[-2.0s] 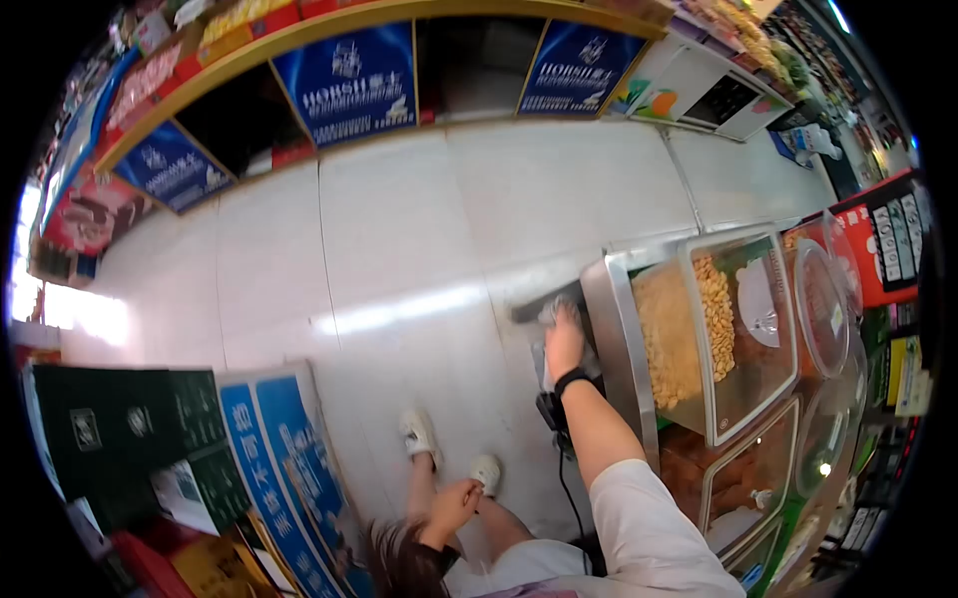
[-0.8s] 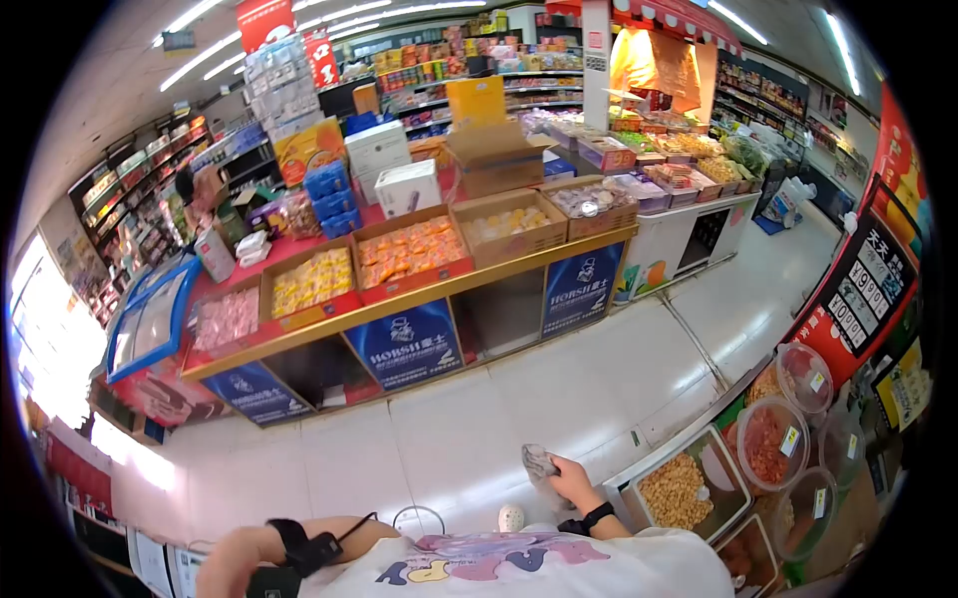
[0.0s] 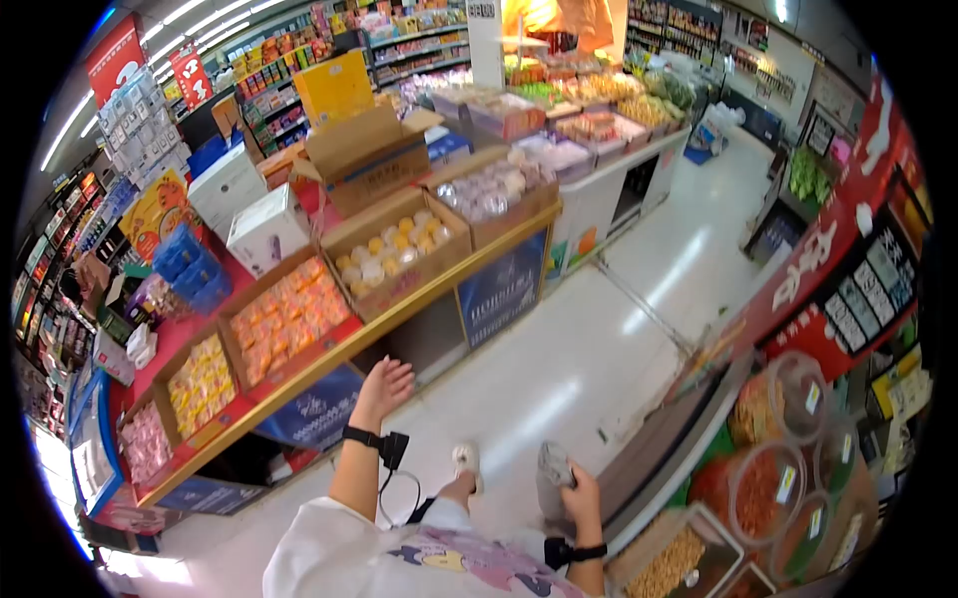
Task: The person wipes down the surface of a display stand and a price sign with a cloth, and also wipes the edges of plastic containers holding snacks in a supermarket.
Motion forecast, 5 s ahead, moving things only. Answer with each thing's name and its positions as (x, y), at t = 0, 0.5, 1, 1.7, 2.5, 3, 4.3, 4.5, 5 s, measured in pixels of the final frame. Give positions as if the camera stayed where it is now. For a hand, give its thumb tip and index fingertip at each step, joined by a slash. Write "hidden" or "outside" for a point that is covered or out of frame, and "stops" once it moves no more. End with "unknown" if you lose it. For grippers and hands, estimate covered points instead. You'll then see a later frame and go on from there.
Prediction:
gray cleaning cloth: (554, 472) (543, 365) (494, 288) (478, 271) (487, 267) (499, 231) (375, 204) stops
cardboard box of yellow jelly cups: (392, 251) (392, 251) (397, 248) (394, 249) (401, 257) (395, 245) (400, 246) (403, 249) (415, 265)
left hand: (386, 356)/(399, 361) (371, 284)/(380, 293) (378, 290)/(383, 290) (381, 296)/(382, 293) (389, 310)/(392, 309) (346, 319)/(338, 333) (350, 299)/(340, 302) (351, 303)/(343, 305) (366, 322)/(363, 328)
right hand: (560, 482)/(567, 458) (540, 360)/(545, 340) (491, 257)/(488, 251) (460, 248)/(457, 242) (475, 248)/(468, 246) (489, 214)/(478, 212) (467, 224)/(463, 212) (471, 229)/(469, 219) (484, 244)/(490, 241)

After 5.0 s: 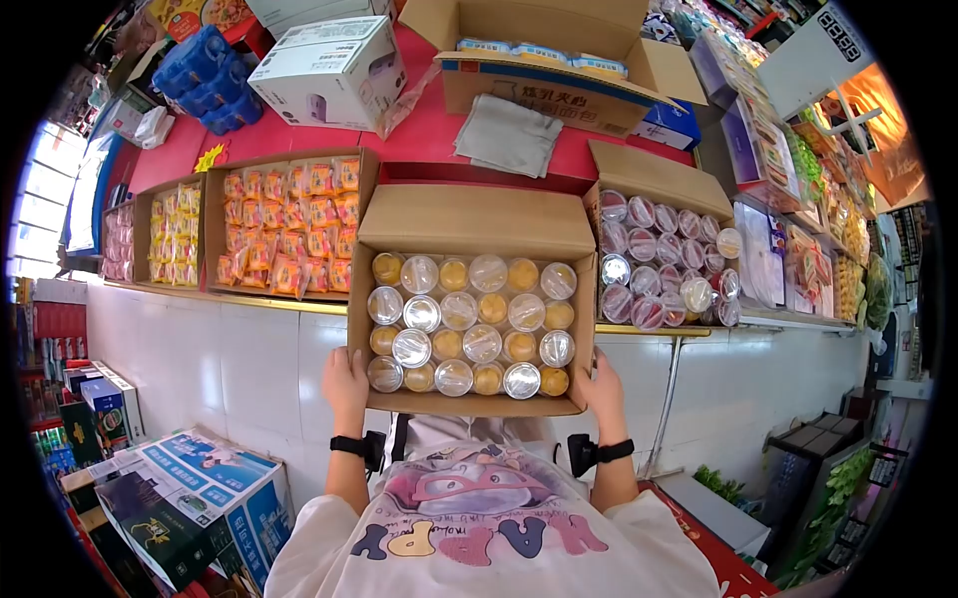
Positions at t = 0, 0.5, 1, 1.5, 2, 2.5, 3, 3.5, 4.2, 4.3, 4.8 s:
gray cleaning cloth: (509, 138) (509, 138) (509, 138) (509, 138) (509, 138) (509, 138) (509, 138) (503, 138) (499, 138) (499, 137) (494, 241)
cardboard box of yellow jelly cups: (473, 320) (471, 356) (470, 365) (349, 297) (265, 226) (270, 225) (288, 238) (281, 238) stops
left hand: (357, 352)/(350, 354) (350, 388)/(344, 386) (330, 410)/(327, 407) (231, 356)/(228, 355) (176, 287)/(175, 289) (188, 284)/(187, 287) stops
right hand: (580, 362)/(591, 355) (575, 401)/(578, 406) (599, 428)/(603, 429) (511, 357)/(520, 362) (345, 262)/(365, 246) (342, 267)/(364, 249) (388, 239)/(411, 225) (522, 129)/(546, 114) (510, 156)/(517, 126) (515, 152)/(518, 130) (498, 269)/(519, 236)

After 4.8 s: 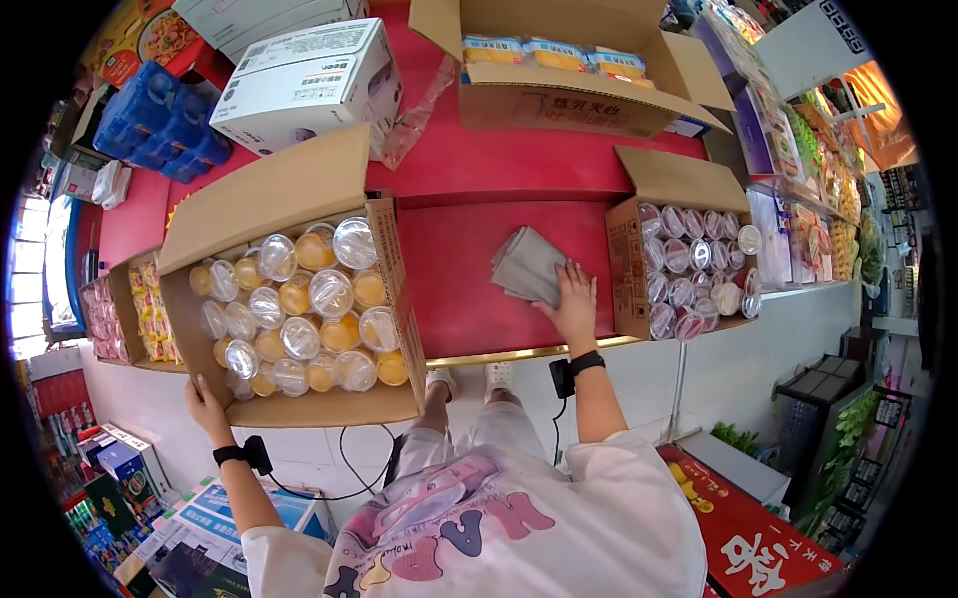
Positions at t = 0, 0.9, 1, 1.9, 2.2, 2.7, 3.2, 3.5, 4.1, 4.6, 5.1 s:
gray cleaning cloth: (530, 268) (447, 230) (447, 231) (565, 229) (457, 307) (587, 279) (455, 283) (507, 322) (486, 322) (521, 313) (548, 202)
right hand: (541, 298)/(559, 262) (441, 241)/(427, 222) (439, 243)/(422, 228) (574, 250)/(570, 228) (451, 327)/(436, 310) (593, 299)/(595, 276) (451, 308)/(437, 288) (515, 346)/(494, 331) (485, 349)/(470, 330) (530, 337)/(514, 319) (570, 242)/(551, 214)

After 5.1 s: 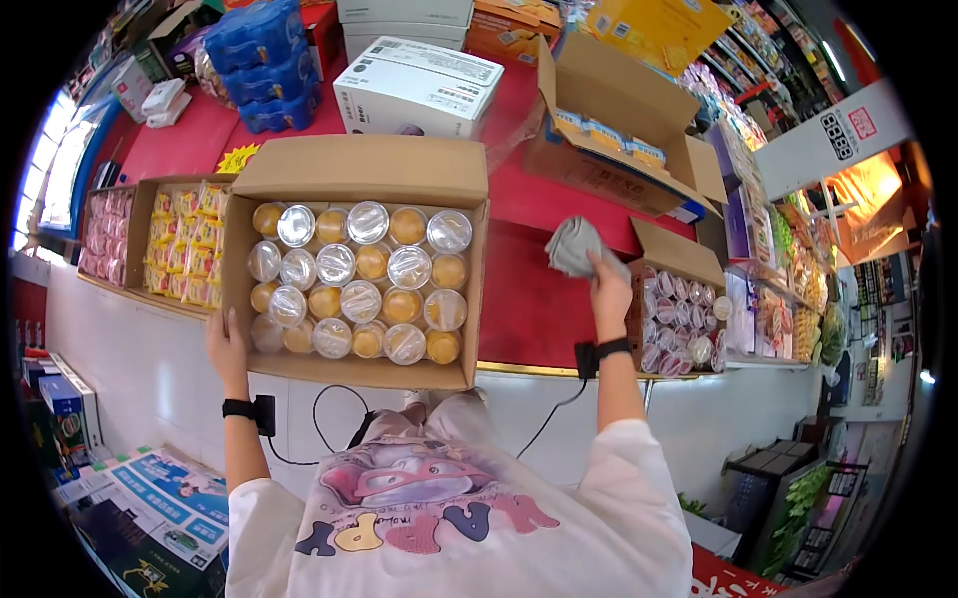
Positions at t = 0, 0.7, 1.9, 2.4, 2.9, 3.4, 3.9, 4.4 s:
gray cleaning cloth: (578, 248) (552, 204) stops
cardboard box of yellow jelly cups: (358, 278) (356, 281) (559, 365) (548, 370) (553, 367) (551, 355) stops
left hand: (230, 313)/(225, 311) (237, 313)/(228, 312) (456, 353)/(440, 365) (439, 386)/(425, 398) (453, 376)/(439, 379) (449, 365)/(438, 374) (455, 362)/(443, 369) (447, 400)/(440, 423)
right hand: (598, 278)/(589, 253) (461, 299)/(483, 270) (652, 401)/(645, 402) (645, 381)/(640, 384) (650, 394)/(646, 395) (648, 370)/(647, 377) (630, 371)/(633, 370) (633, 415)/(639, 423)

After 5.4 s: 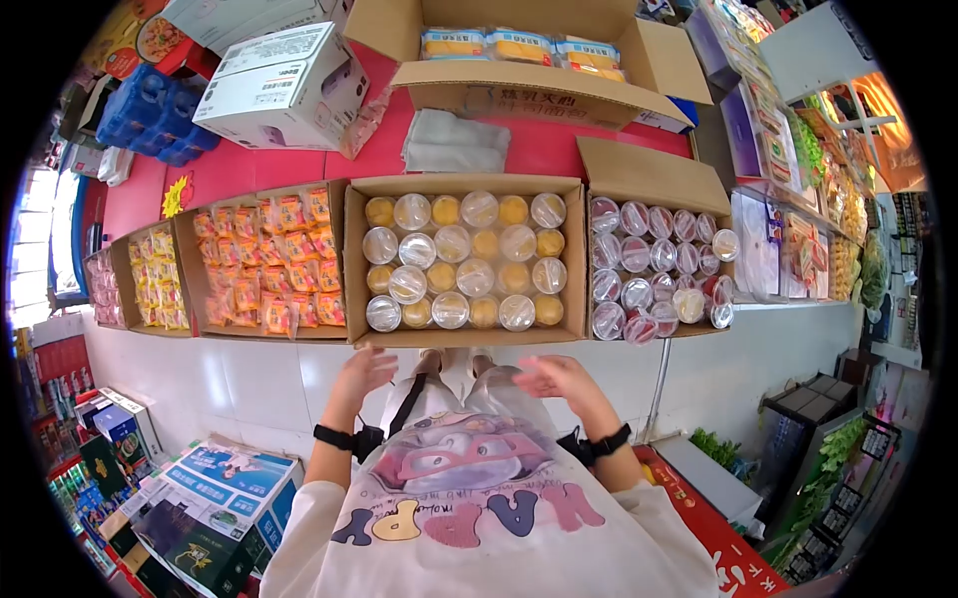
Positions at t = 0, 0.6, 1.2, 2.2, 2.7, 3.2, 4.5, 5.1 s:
gray cleaning cloth: (457, 145) (442, 143) (416, 274) (450, 594) outside (575, 582) (606, 574) (611, 575)
left hand: (369, 344)/(384, 350) (330, 416)/(343, 410) (285, 411)/(293, 394) outside/(463, 587) (522, 572)/(523, 565) (584, 575)/(580, 568) (612, 552)/(608, 546) (629, 541)/(626, 534)
right hand: (536, 350)/(529, 350) (468, 164)/(468, 122) (486, 318)/(489, 288) outside/(449, 585) outside (562, 586)/(578, 584) (593, 578)/(604, 576) (599, 579)/(608, 576)

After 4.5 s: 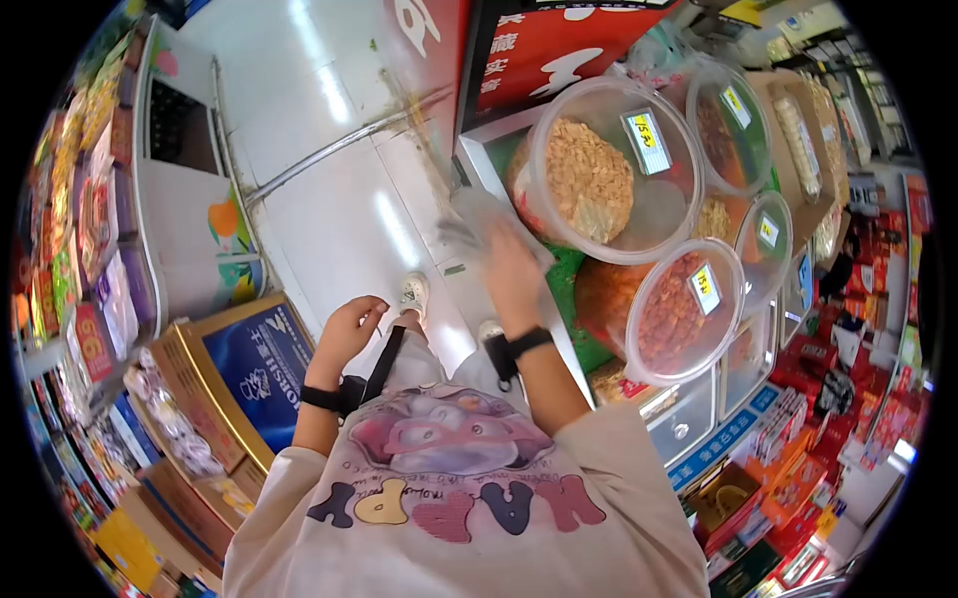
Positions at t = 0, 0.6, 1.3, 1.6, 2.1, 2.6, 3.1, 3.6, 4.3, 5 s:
gray cleaning cloth: (482, 224) (481, 215) (515, 267) (515, 272) (522, 291) (468, 181) (458, 167) (490, 243) (501, 274) (477, 212)
left hand: (383, 307)/(384, 308) (360, 275)/(360, 276) (439, 279)/(436, 277) (427, 275)/(427, 271) (416, 281)/(414, 279) (405, 279)/(403, 277) (323, 301)/(326, 294) (99, 356)/(98, 341) (250, 341)/(253, 330) (296, 334)/(294, 327)
right hand: (497, 252)/(491, 225) (496, 237)/(490, 214) (529, 286)/(523, 267) (517, 282)/(516, 267) (531, 313)/(528, 287) (477, 203)/(479, 191) (471, 186)/(470, 173) (501, 268)/(502, 242) (527, 305)/(533, 266) (498, 239)/(499, 212)

